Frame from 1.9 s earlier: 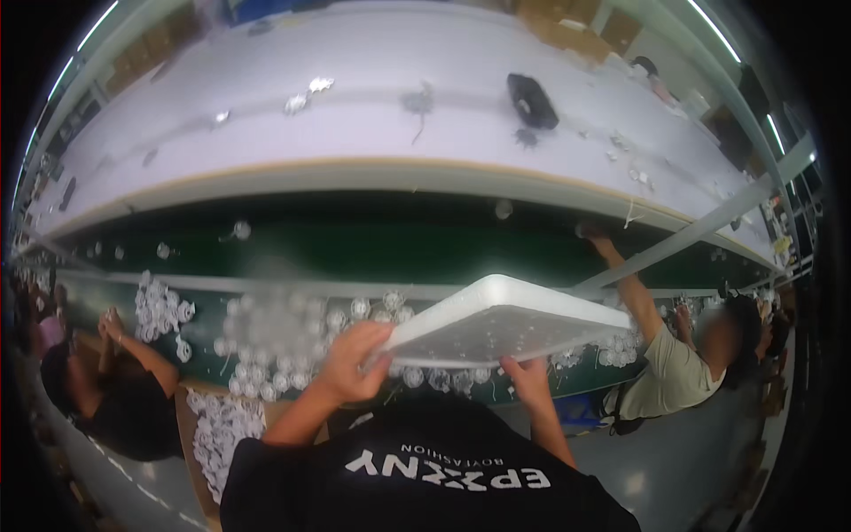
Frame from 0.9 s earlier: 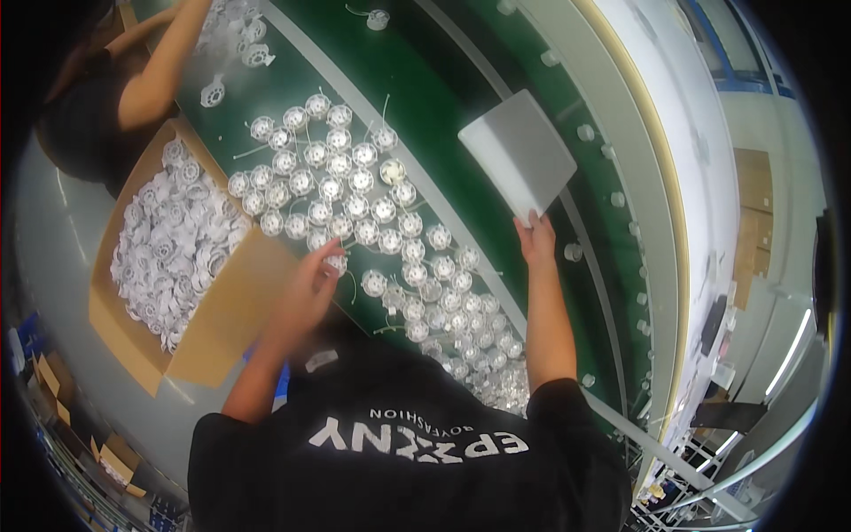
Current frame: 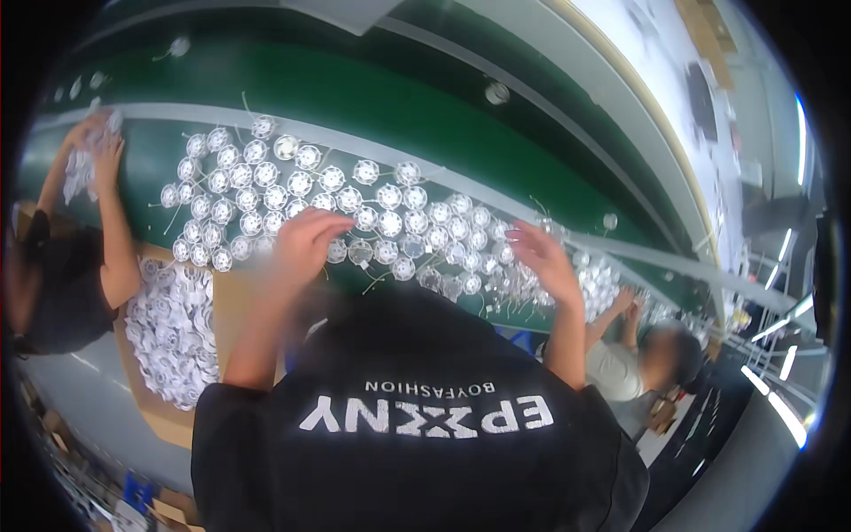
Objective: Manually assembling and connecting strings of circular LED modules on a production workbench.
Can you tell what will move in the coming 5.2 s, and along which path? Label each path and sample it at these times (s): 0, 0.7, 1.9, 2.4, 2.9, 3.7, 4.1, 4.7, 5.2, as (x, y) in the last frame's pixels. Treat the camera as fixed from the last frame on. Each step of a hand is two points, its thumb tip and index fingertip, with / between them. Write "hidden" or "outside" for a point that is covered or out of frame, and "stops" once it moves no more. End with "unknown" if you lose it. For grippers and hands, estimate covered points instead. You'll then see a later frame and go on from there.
white foam tray: (339, 11) outside outside outside stops
round white lamp housing: (496, 93) (496, 93) (496, 93) (496, 93) (496, 93) (425, 42) (240, 112) (279, 161) hidden
left hand: (334, 231)/(349, 220) (352, 28)/(326, 29) outside (367, 44)/(371, 27) (399, 199)/(408, 192) (191, 286)/(188, 273) (188, 233)/(179, 217) (180, 206)/(160, 196) (254, 231)/(262, 208)
right hand: (514, 252)/(511, 231) (546, 304)/(543, 309) (543, 289)/(540, 277) (513, 269)/(507, 266) (482, 259)/(473, 248) (389, 46)/(392, 33) (209, 122)/(202, 106) (239, 150)/(239, 133) (391, 189)/(400, 174)

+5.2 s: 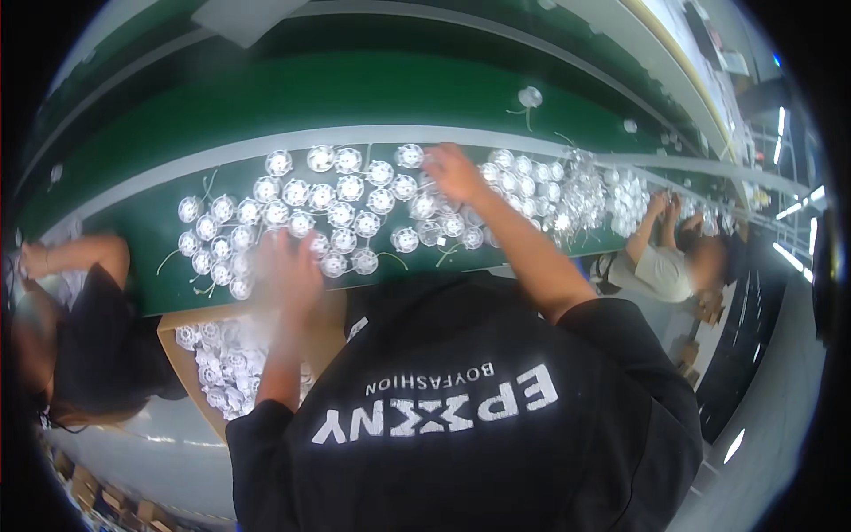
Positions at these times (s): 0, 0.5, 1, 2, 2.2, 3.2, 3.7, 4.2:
star-shaped LED board with wire: hidden hidden hidden hidden (540, 238) (540, 261) (526, 253) (512, 266)
left hand: (310, 254)/(309, 230) (386, 184)/(399, 159) (400, 249)/(422, 225) (458, 276)/(471, 259) (460, 271)/(478, 257) (531, 255)/(530, 239) (529, 252)/(529, 238) (510, 258)/(505, 250)
right hand: (427, 165)/(428, 148) (507, 233)/(496, 226) (501, 260)/(499, 244) (546, 267)/(544, 259) (540, 247)/(542, 239) (555, 268)/(555, 265) (538, 267)/(532, 262) (529, 270)/(523, 266)

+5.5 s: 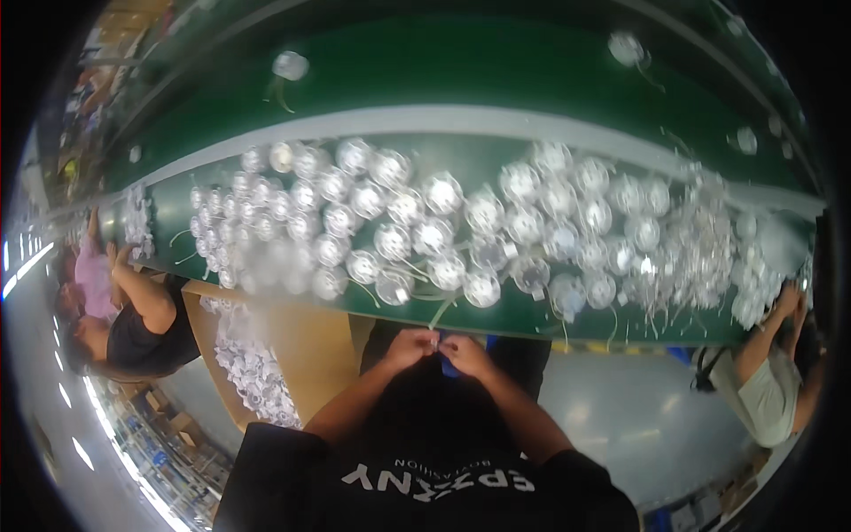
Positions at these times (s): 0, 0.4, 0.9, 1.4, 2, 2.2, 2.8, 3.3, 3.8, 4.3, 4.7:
star-shaped LED board with wire: (435, 344) hidden hidden hidden (499, 347) (518, 363) (511, 320) (491, 308) (484, 314) (485, 314) (478, 319)
round white lamp housing: hidden (475, 285) (475, 285) (475, 285) (481, 294) (492, 295) (482, 311) (477, 312) (474, 317) stops
left hand: (429, 347)/(434, 336) (413, 338)/(414, 327) (390, 345)/(396, 332) (455, 359)/(474, 347) (474, 303)/(488, 293) (483, 309)/(491, 302) (481, 321)/(492, 304) (479, 328)/(480, 281) (474, 335)/(473, 279) (474, 337)/(473, 285) (472, 337)/(471, 286)
right hand: (441, 345)/(440, 346) (457, 347)/(457, 338) (453, 346)/(454, 338) (521, 309)/(522, 296) (512, 355)/(511, 353) (526, 374)/(524, 372) (531, 330)/(528, 330) (511, 316)/(508, 313) (505, 324)/(502, 320) (506, 327)/(502, 326) (503, 326)/(498, 327)

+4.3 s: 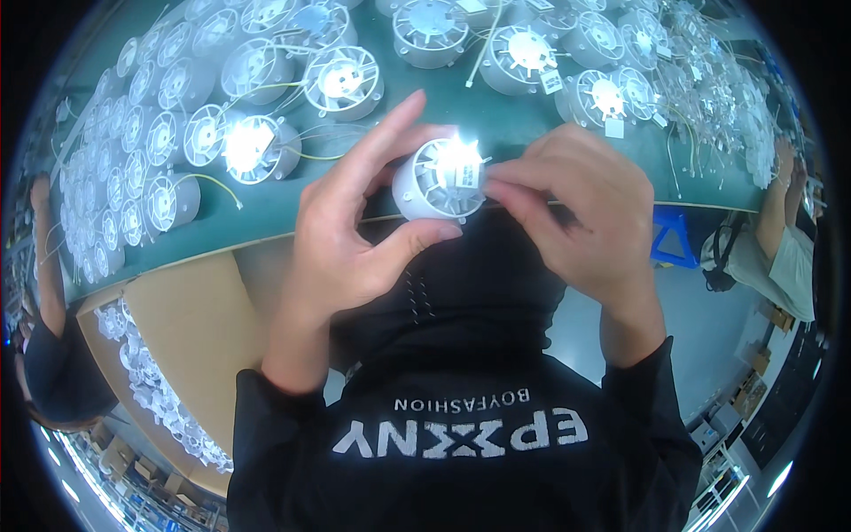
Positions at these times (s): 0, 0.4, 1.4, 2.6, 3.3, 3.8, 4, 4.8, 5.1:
star-shaped LED board with wire: (460, 170) (446, 186) (469, 244) (481, 239) (487, 221) (491, 198) (495, 193) (477, 164) (477, 180)
round white lamp housing: (441, 180) (437, 185) (461, 229) (479, 230) (488, 216) (488, 192) (494, 185) (479, 160) (479, 176)
left hand: (448, 232)/(419, 100) (444, 234)/(416, 104) (456, 288)/(435, 159) (460, 264)/(466, 166) (467, 243)/(498, 154) (487, 198)/(504, 141) (491, 187)/(516, 134) (464, 151)/(488, 109) (459, 173)/(476, 111)
right hand: (508, 191)/(502, 181) (500, 194)/(494, 188) (526, 242)/(528, 241) (514, 267)/(531, 264) (507, 238)/(517, 175) (505, 223)/(506, 150) (514, 212)/(514, 142) (498, 185)/(495, 124) (513, 202)/(515, 174)

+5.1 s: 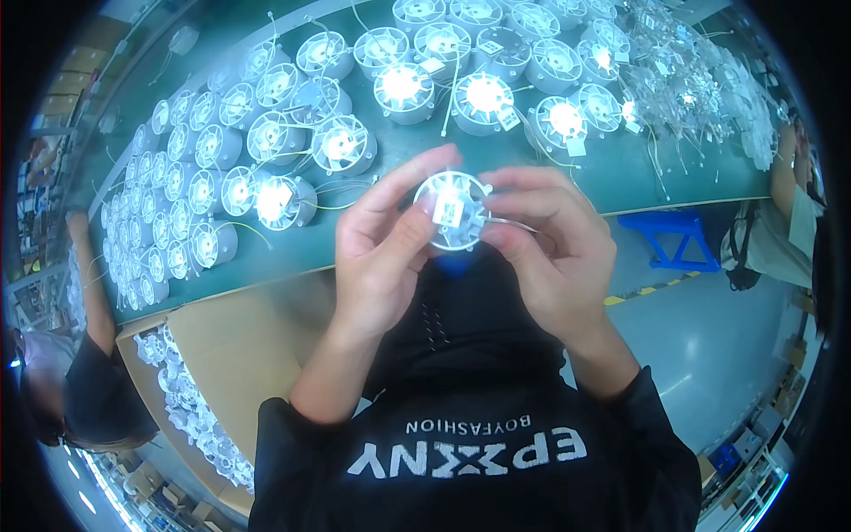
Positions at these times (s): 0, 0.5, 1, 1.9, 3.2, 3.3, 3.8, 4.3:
star-shaped LED board with wire: (453, 214) (468, 216) (495, 221) hidden hidden hidden hidden hidden
round white lamp housing: (452, 210) (471, 216) (484, 203) hidden hidden hidden hidden hidden
round white lamp housing: hidden hidden hidden hidden (468, 221) (464, 245) (472, 228) (460, 206)
left hand: (435, 210)/(446, 156) (448, 214)/(464, 160) (478, 239)/(496, 136) (149, 56)/(160, 33) (451, 257)/(462, 152) (444, 263)/(460, 165) (459, 249)/(479, 167) (468, 218)/(491, 159)
right hand: (489, 228)/(484, 204) (533, 219)/(522, 216) (509, 246)/(502, 124) (456, 257)/(437, 238) (548, 207)/(546, 197) (539, 223)/(532, 219) (521, 202)/(513, 202) (543, 214)/(540, 193)

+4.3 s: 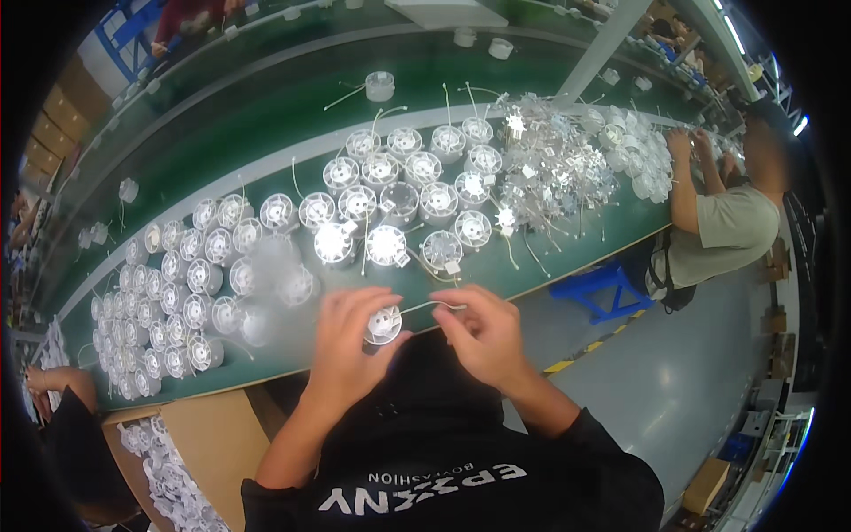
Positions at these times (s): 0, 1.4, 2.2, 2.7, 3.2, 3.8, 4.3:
round white lamp housing: (380, 323) (349, 307) (349, 307) (349, 307) (349, 307) (343, 314) (367, 313)
round white housing with LED board: hidden (406, 69) (360, 79) stops
round white lamp housing: (379, 86) (379, 86) (382, 42) (308, 165) (300, 184) stops
star-shaped LED board with wire: hidden hidden hidden hidden hidden (552, 192) (576, 171)
left hand: (390, 330)/(396, 289) (421, 48)/(422, 58) (377, 61)/(371, 50) (299, 184)/(312, 156) (336, 349)/(377, 299) (355, 354)/(373, 323) (365, 344)/(384, 320)
right hand: (442, 318)/(438, 304) (503, 288)/(496, 268) (516, 286)/(507, 268) (522, 269)/(510, 256) (531, 229)/(522, 214) (553, 199)/(552, 189) (559, 175)/(557, 168)

